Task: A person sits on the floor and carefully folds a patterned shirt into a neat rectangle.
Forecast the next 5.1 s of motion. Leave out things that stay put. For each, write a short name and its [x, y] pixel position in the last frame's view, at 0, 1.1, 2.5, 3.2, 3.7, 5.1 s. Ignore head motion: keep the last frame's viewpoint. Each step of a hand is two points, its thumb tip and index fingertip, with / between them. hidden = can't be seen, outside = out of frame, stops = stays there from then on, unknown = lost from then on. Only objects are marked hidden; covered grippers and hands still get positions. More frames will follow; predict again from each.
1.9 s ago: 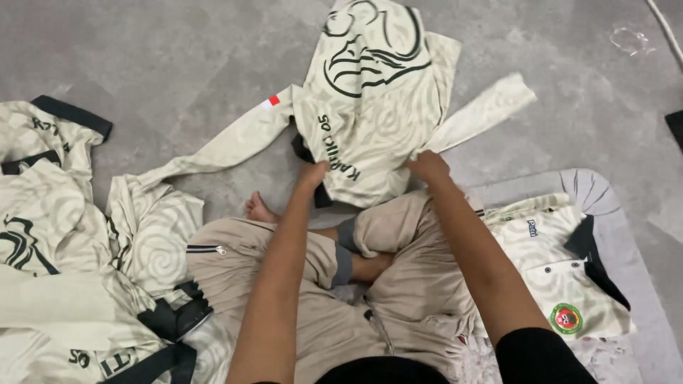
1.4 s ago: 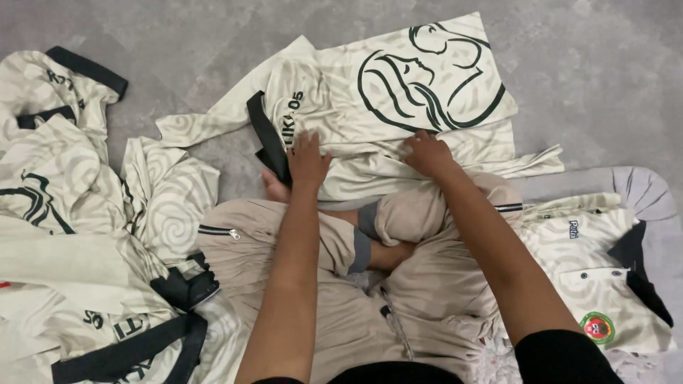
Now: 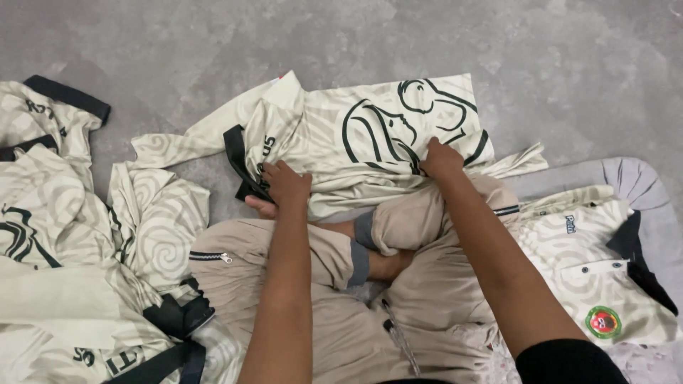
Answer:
cream patterned long-sleeve shirt with dark collar: [365, 141] [364, 140] [376, 160] [368, 151] [366, 143] hidden
left hand: [306, 175]/[281, 167] [289, 101]/[270, 103] [263, 156]/[251, 147] [233, 124]/[216, 122] [222, 129]/[205, 127] unknown
right hand: [422, 161]/[432, 149] [439, 93]/[448, 88] [510, 102]/[529, 101] [494, 98]/[498, 93] [521, 101]/[523, 95] unknown

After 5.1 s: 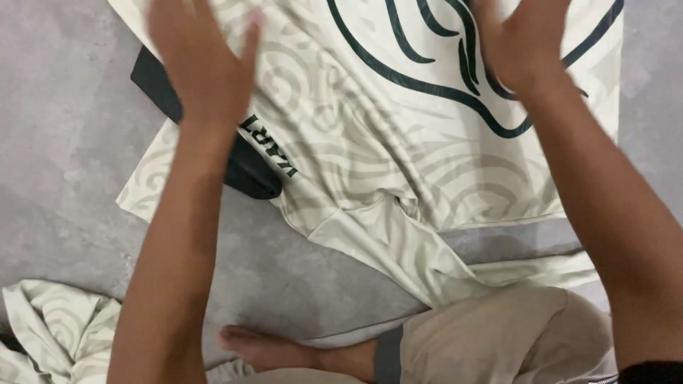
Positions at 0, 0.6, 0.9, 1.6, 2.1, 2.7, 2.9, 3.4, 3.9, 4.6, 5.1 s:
cream patterned long-sleeve shirt with dark collar: hidden [397, 93] [392, 104] [394, 108] [399, 156] [400, 155] [395, 136] [396, 149] [402, 192] [395, 208] [389, 143]

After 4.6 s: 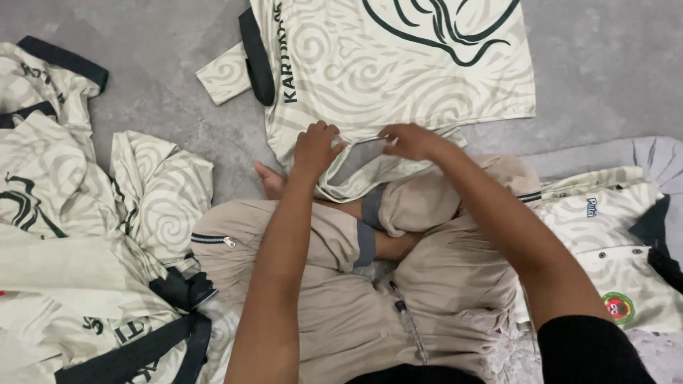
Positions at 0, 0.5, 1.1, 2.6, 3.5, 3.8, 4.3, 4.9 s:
cream patterned long-sleeve shirt with dark collar: [390, 55] [389, 55] [392, 55] [392, 71] [386, 74] [378, 69] [370, 63] [363, 64]
left hand: [340, 143]/[335, 134] [352, 150]/[348, 141] [347, 150]/[344, 145] [333, 150]/[302, 119] [326, 148]/[302, 121] [282, 150]/[285, 151] [273, 136]/[282, 133] [266, 130]/[276, 136]
right hand: [385, 150]/[382, 136] [526, 114]/[543, 110] [534, 109]/[543, 105] [355, 201]/[351, 197] [358, 234]/[336, 217] [346, 235]/[325, 210] [339, 217]/[327, 201] [310, 166]/[321, 169]

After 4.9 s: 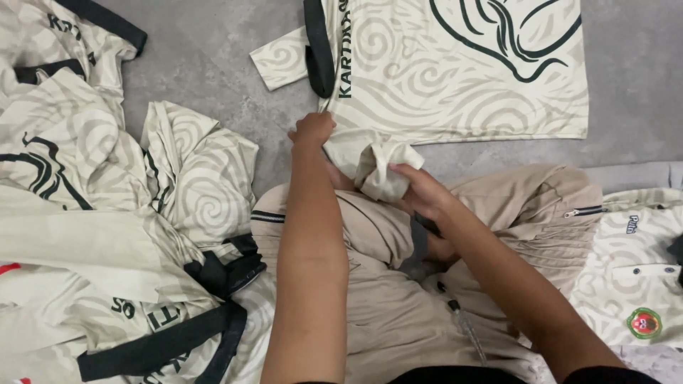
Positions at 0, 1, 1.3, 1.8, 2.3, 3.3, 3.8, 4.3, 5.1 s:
cream patterned long-sleeve shirt with dark collar: [448, 62] [452, 64] [448, 61] [455, 65] [475, 65] [437, 20] [437, 23] [432, 22] [454, 29]
left hand: [326, 119]/[331, 127] [396, 124]/[393, 111] [423, 147]/[421, 139] [420, 147]/[409, 143] [398, 111]/[393, 97] [410, 111]/[365, 97] [406, 114]/[364, 99] [412, 114]/[366, 99] [413, 122]/[369, 106]
right hand: [388, 161]/[385, 165] [491, 129]/[494, 118] [572, 125]/[585, 133] [578, 133]/[578, 136] [588, 103]/[603, 93] outside outside outside outside

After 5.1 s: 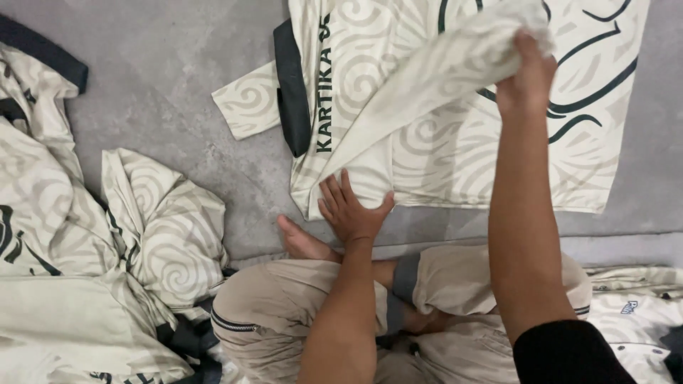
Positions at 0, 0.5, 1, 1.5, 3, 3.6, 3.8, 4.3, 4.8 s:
cream patterned long-sleeve shirt with dark collar: [454, 91] [472, 127] [473, 132] [467, 131] [454, 117] [451, 128] [457, 141] stops
left hand: [392, 193]/[342, 172] [393, 200]/[350, 185] [423, 223]/[425, 220] [415, 215]/[415, 213] [423, 218]/[425, 209] [422, 219]/[426, 211] [421, 218]/[425, 212] [423, 218]/[421, 210] [321, 208]/[316, 191]
right hand: [518, 32]/[520, 23] [538, 172]/[541, 168] [544, 186]/[555, 181] [498, 209]/[494, 203] [568, 184]/[566, 184] [580, 189]/[594, 183] [526, 199]/[525, 196] [473, 202]/[477, 189] [417, 213]/[421, 196]

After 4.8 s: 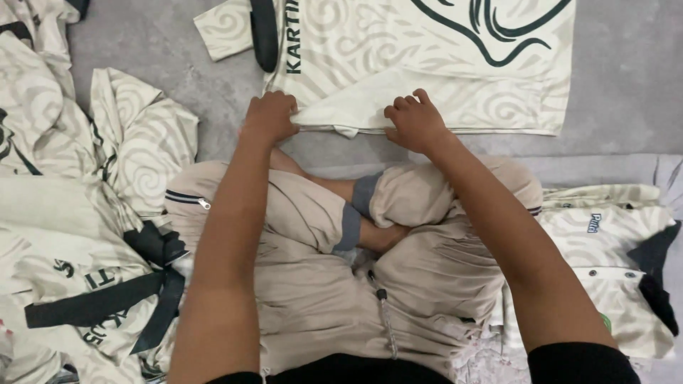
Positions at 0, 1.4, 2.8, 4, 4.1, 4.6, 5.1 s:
cream patterned long-sleeve shirt with dark collar: [414, 53] [405, 53] [403, 42] [414, 42] stops
left hand: [297, 127]/[293, 111] [268, 127]/[274, 126] [256, 126]/[261, 124] [356, 143]/[360, 128] [355, 138]/[357, 129] [352, 129]/[350, 124] [349, 129]/[345, 125]
right hand: [387, 130]/[391, 116] [348, 142]/[353, 137] [354, 135]/[356, 124] [497, 131]/[492, 125] [504, 130]/[499, 123] [506, 118]/[508, 117] [511, 126]/[511, 120]

